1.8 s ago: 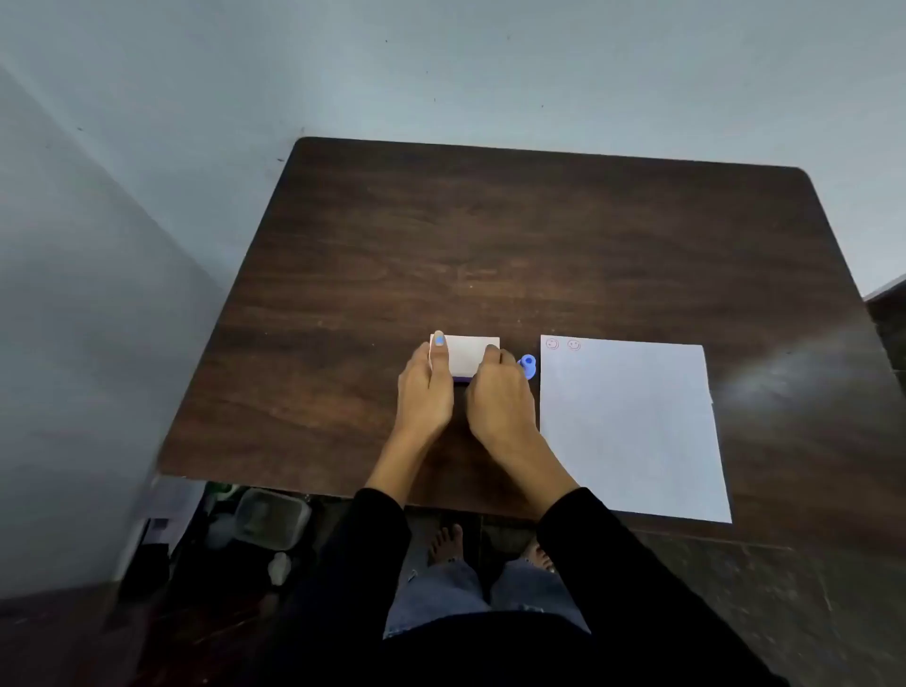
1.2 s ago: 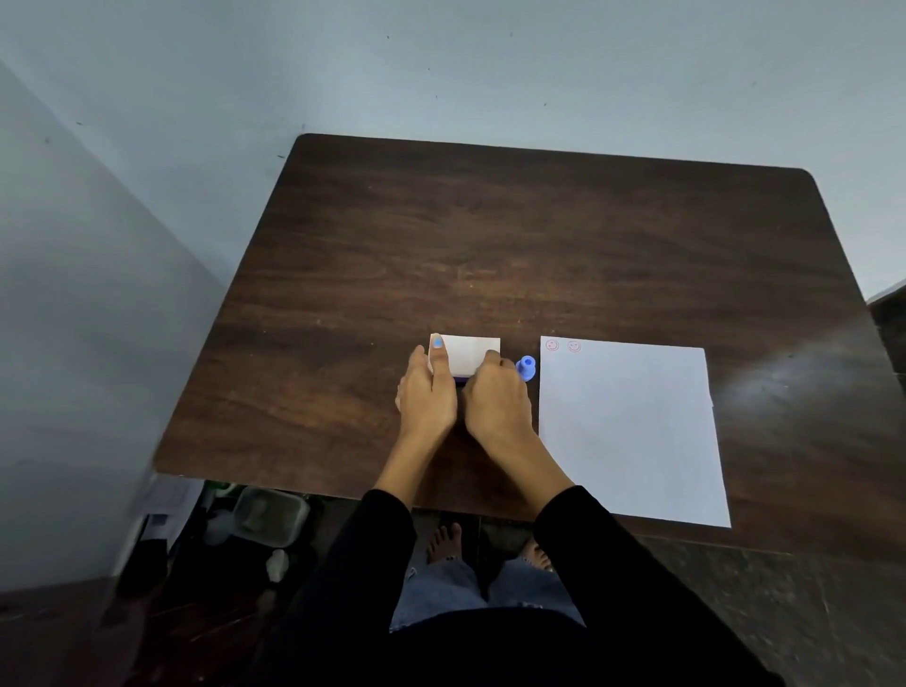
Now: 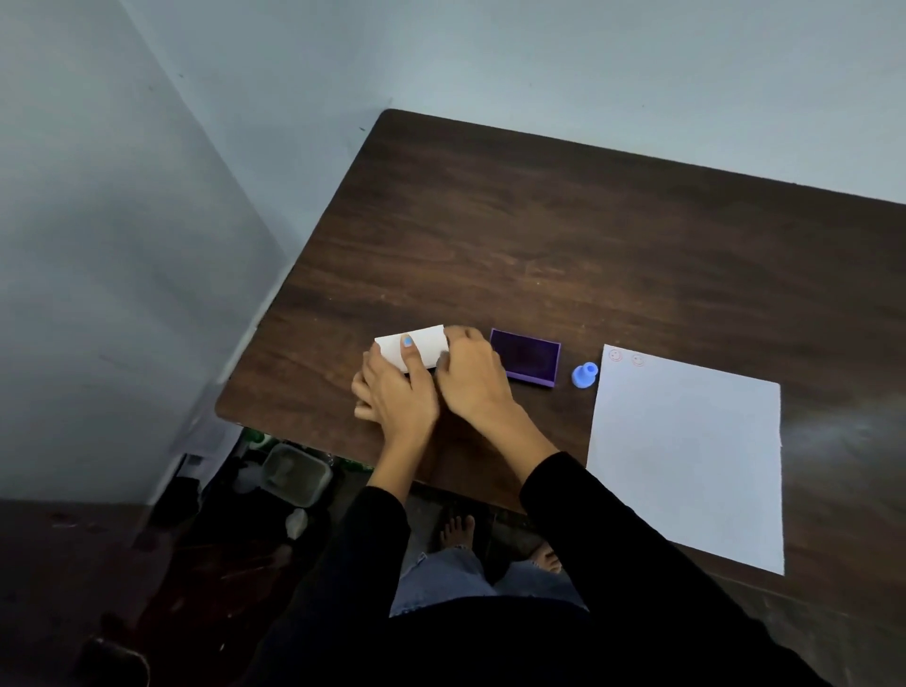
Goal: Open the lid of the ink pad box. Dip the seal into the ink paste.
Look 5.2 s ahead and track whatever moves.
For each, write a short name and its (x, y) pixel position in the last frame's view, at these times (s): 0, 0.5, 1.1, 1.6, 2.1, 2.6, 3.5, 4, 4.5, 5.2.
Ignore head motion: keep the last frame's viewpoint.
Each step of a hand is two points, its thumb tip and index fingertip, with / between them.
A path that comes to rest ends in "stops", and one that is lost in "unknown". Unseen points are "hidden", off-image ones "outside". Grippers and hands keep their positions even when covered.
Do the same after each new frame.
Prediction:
small blue seal stamp: (586, 373) (586, 373) (585, 347) (590, 345) (585, 349) (607, 337) (618, 324) (588, 324) (542, 338) (526, 349)
round blue seal cap: (582, 380) (582, 380) (579, 358) (584, 357) (580, 362) (585, 377) (586, 411) stops
left hand: (401, 341)/(377, 345) (563, 374)/(553, 346) (577, 362)/(562, 337) (590, 355)/(577, 349) (582, 366)/(569, 354) (586, 386)/(574, 365) (534, 393)/(486, 328) (526, 381)/(478, 318) (523, 381)/(484, 316) (521, 381)/(489, 316)
right hand: (446, 353)/(449, 331) (590, 368)/(601, 353) (586, 348)/(586, 338) (577, 338)/(590, 340) (578, 341)/(586, 339) (612, 339)/(615, 320) (624, 320)/(610, 315) (591, 325)/(578, 322) (533, 335)/(544, 329) (513, 347)/(529, 346)

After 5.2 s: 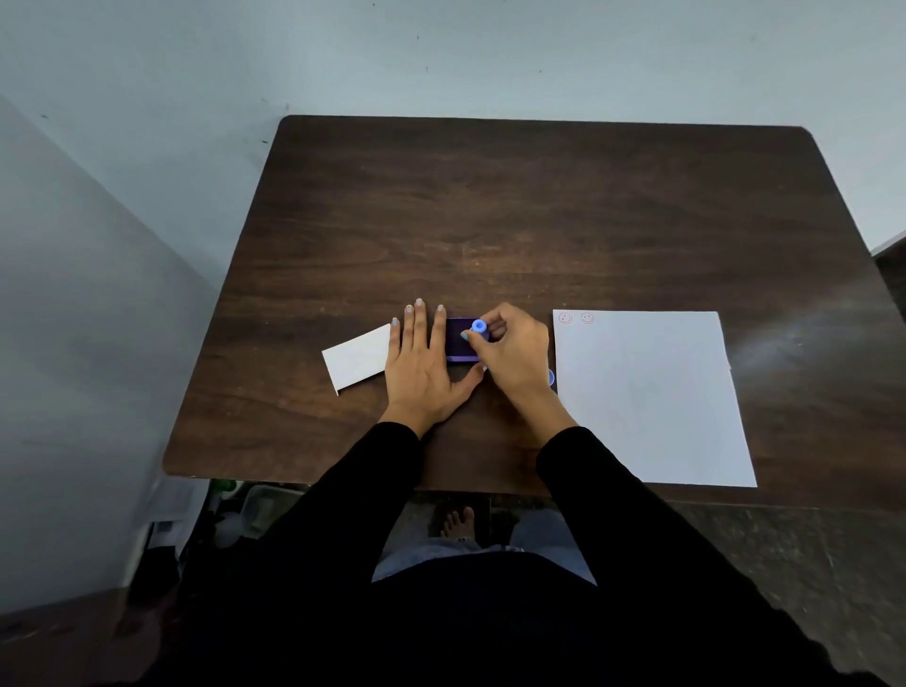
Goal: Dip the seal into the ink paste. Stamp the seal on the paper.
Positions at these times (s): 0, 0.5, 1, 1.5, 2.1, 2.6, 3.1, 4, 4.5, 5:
small blue seal stamp: (478, 330) (479, 329) (478, 327) (627, 285) (637, 299) (631, 308) (625, 315) (613, 318) stops
left hand: (481, 363)/(436, 305) (480, 362)/(436, 306) (482, 363)/(437, 306) (551, 352)/(525, 309) (551, 384)/(537, 364) (585, 363)/(572, 307) (588, 364)/(567, 304) stops
right hand: (465, 330)/(481, 327) (465, 329)/(481, 326) (465, 330)/(480, 326) (631, 285)/(615, 286) (645, 296)/(629, 295) (631, 302)/(637, 301) (617, 315)/(632, 306) (605, 318)/(615, 311) stops

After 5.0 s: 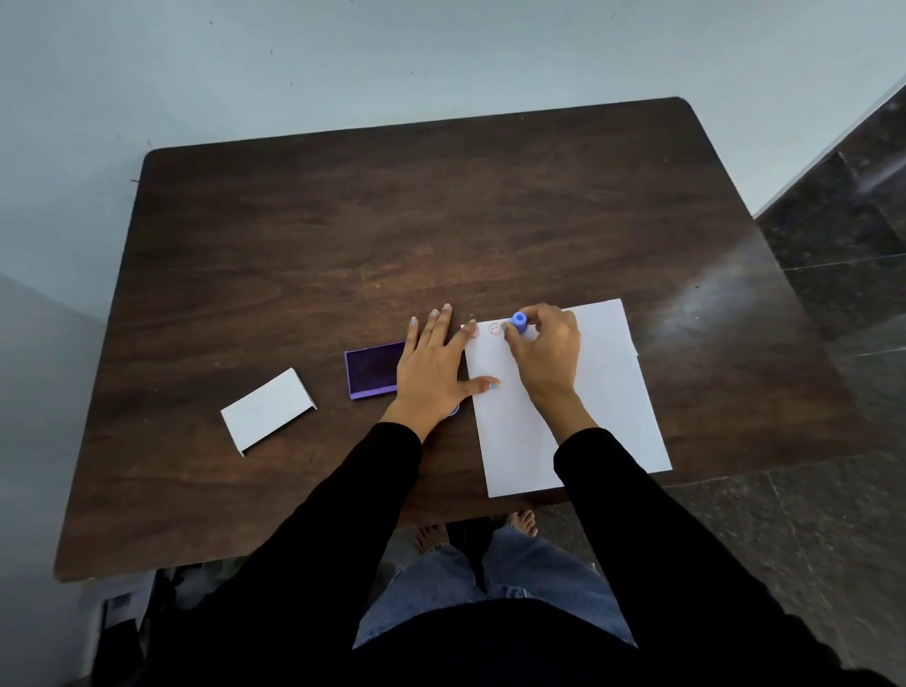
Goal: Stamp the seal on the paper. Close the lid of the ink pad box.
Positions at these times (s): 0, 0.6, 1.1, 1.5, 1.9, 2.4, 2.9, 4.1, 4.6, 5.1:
small blue seal stamp: (518, 322) (579, 284) (581, 274) (547, 275) (501, 258) (445, 265) (441, 286) (408, 325) (440, 346) (441, 353)
round blue seal cap: (454, 411) (454, 411) (454, 411) (447, 405) (427, 299) (431, 289) (430, 298) (399, 335) (437, 356) (441, 362)
left hand: (496, 376)/(472, 319) (497, 376)/(472, 318) (472, 402)/(443, 355) (448, 412)/(441, 390) (437, 304)/(422, 287) (446, 292)/(431, 279) (438, 308)/(427, 288) (411, 347)/(396, 324) (367, 346)/(355, 328) (364, 357)/(353, 340)
right hand: (505, 321)/(518, 317) (573, 272)/(584, 281) (575, 263)/(585, 271) (539, 262)/(551, 269) (493, 255)/(503, 253) (439, 267)/(446, 254) (433, 290)/(439, 271) (395, 318)/(409, 320) (437, 350)/(436, 340) (428, 360)/(435, 337)

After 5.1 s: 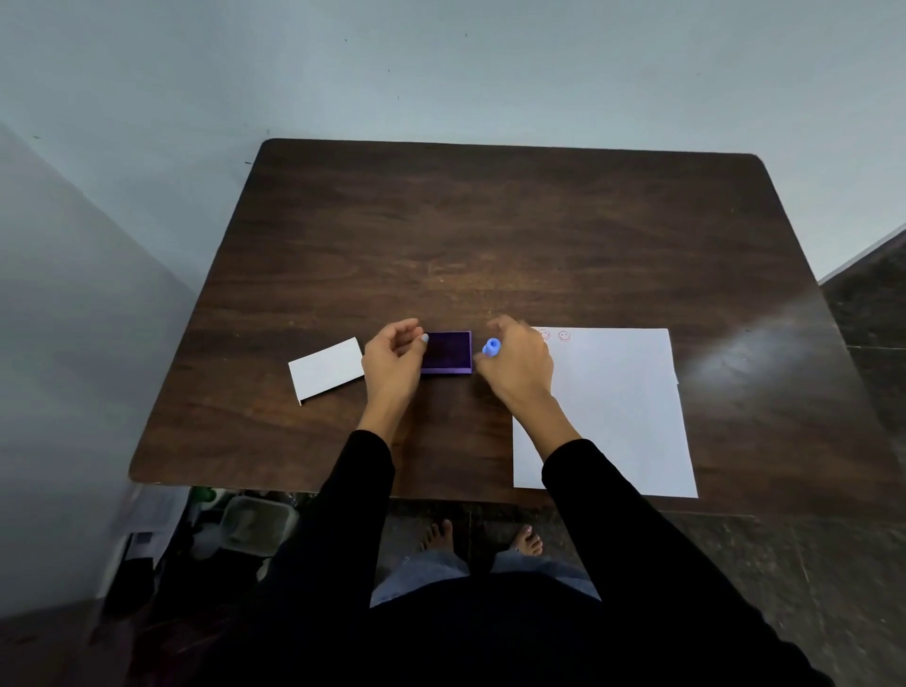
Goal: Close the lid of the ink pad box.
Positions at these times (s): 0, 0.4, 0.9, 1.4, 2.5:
white ink pad lid: (328, 370) (328, 370) (326, 367) (404, 343) (436, 349)
left hand: (423, 338)/(415, 322) (352, 343)/(342, 333) (294, 370)/(293, 371) (369, 354)/(364, 340) (431, 373)/(399, 341)
right hand: (479, 351)/(489, 333) (393, 347)/(391, 321) (365, 388)/(359, 354) (432, 368)/(438, 339) (454, 372)/(468, 349)

